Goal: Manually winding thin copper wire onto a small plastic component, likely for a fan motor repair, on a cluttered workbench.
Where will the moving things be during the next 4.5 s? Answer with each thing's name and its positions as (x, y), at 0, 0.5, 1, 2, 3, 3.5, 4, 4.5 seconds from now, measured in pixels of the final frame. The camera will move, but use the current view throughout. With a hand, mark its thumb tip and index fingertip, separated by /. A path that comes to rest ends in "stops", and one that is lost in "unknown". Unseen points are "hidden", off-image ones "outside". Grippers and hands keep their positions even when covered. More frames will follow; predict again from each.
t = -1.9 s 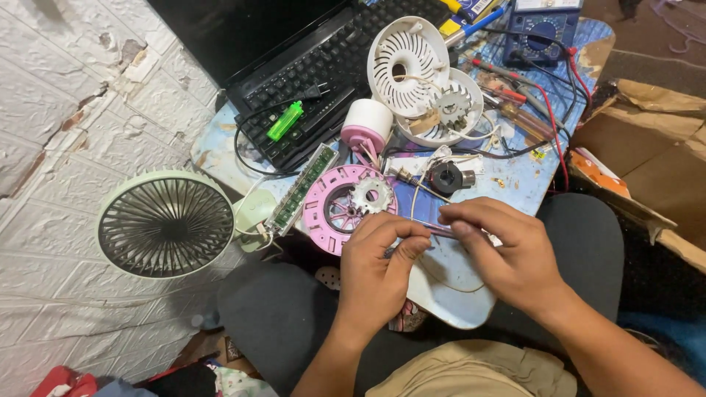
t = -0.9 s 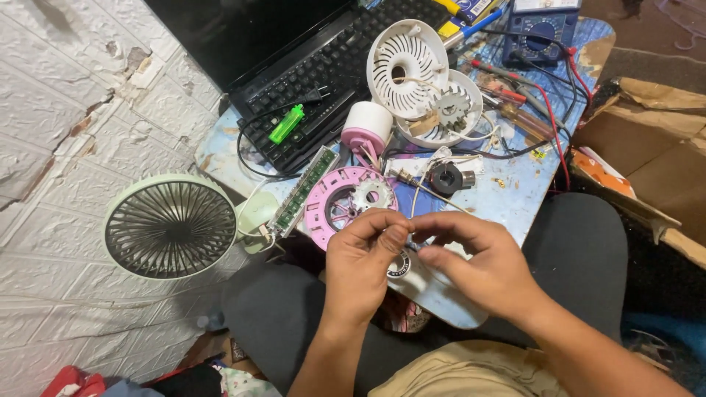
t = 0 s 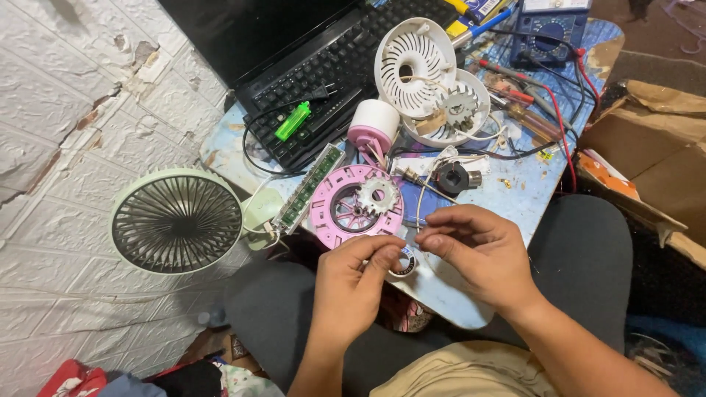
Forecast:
small white spool of copper wire: (403, 264) (403, 264) (403, 264) (403, 264) (410, 314) (387, 259) (416, 239) (394, 228)
left hand: (394, 247)/(403, 245) (369, 255)/(377, 252) (362, 259)/(371, 255) (450, 354)/(439, 325) (410, 333)/(417, 287) (400, 300)/(383, 235) (417, 264)/(415, 213) (404, 252)/(389, 208)
right hand: (426, 241)/(428, 221) (443, 224)/(443, 207) (442, 225)/(443, 204) (432, 266)/(426, 257) (482, 219)/(466, 211) (430, 254)/(418, 248) (442, 260)/(431, 254) (422, 278)/(413, 284)

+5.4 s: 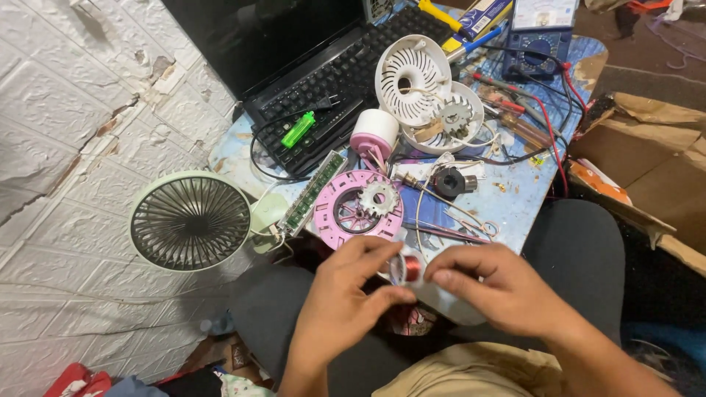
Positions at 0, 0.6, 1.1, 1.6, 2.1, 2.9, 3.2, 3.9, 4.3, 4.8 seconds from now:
small white spool of copper wire: (408, 269) (408, 268) (411, 253) (413, 233) (423, 235) (424, 262) (421, 267) (423, 230) (433, 245) (425, 240)
left hand: (412, 291)/(405, 245) (410, 289)/(406, 243) (417, 276)/(407, 228) (421, 257)/(405, 214) (425, 262)/(415, 216) (426, 282)/(422, 237) (420, 290)/(414, 238) (421, 251)/(416, 211) (430, 271)/(426, 224) (426, 266)/(417, 217)
right hand: (436, 276)/(426, 285) (438, 274)/(427, 282) (435, 275)/(424, 280) (431, 283)/(428, 294) (437, 266)/(421, 268) (450, 265)/(439, 267) (426, 267)/(412, 274) (443, 276)/(434, 280) (447, 270)/(432, 278) (441, 260)/(425, 266)

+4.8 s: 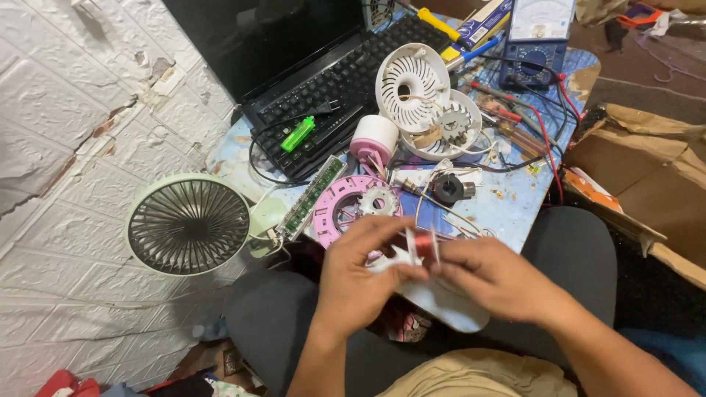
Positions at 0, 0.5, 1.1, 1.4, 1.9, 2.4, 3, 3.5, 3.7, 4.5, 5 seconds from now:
small white spool of copper wire: (422, 246) (438, 238) (419, 214) (447, 262) (454, 254) (451, 240) (447, 246) (449, 242) (441, 225) (432, 225) (435, 232)
left hand: (424, 273)/(415, 223) (439, 261)/(430, 212) (424, 242)/(414, 198) (441, 282)/(442, 230) (447, 274)/(447, 227) (443, 259)/(444, 212) (445, 271)/(444, 222) (448, 265)/(447, 217) (440, 249)/(435, 201) (431, 246)/(429, 200) (432, 253)/(431, 205)
right hand: (438, 266)/(422, 272) (445, 248)/(432, 253) (438, 280)/(432, 289) (455, 230)/(443, 236) (459, 227)/(450, 232) (462, 221)/(450, 227) (457, 221)/(447, 228) (464, 217)/(455, 221) (448, 235)/(438, 245) (458, 227)/(441, 234) (457, 229)/(447, 239)

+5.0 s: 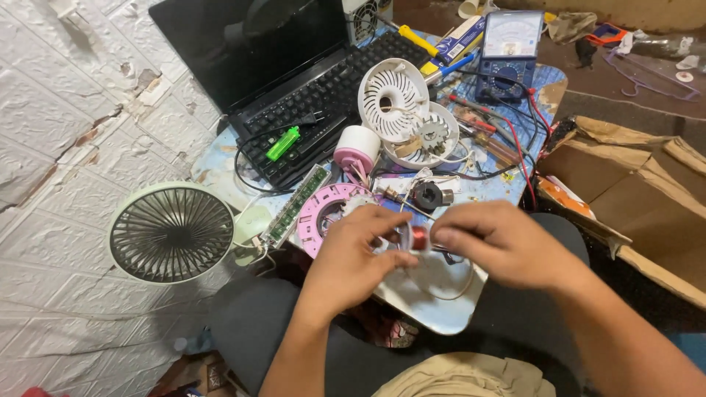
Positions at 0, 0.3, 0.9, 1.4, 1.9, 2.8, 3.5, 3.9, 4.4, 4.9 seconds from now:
small white spool of copper wire: (416, 237) (419, 225) (416, 211) (418, 211) (415, 207) (431, 227) (420, 214) (425, 219) (432, 225) (416, 210)
left hand: (414, 258)/(412, 212) (417, 254)/(408, 200) (418, 240)/(408, 190) (423, 240)/(413, 189) (420, 237)/(410, 189) (430, 253)/(421, 201) (425, 239)/(414, 193) (425, 245)/(419, 199) (432, 250)/(422, 197) (425, 234)/(405, 189)
right hand: (437, 234)/(428, 244) (427, 244)/(417, 260) (421, 246)/(416, 257) (424, 248)/(417, 257) (428, 249)/(423, 259) (438, 240)/(423, 247) (441, 250)/(434, 255) (439, 242)/(433, 246) (441, 239)/(425, 241) (430, 253)/(427, 267)

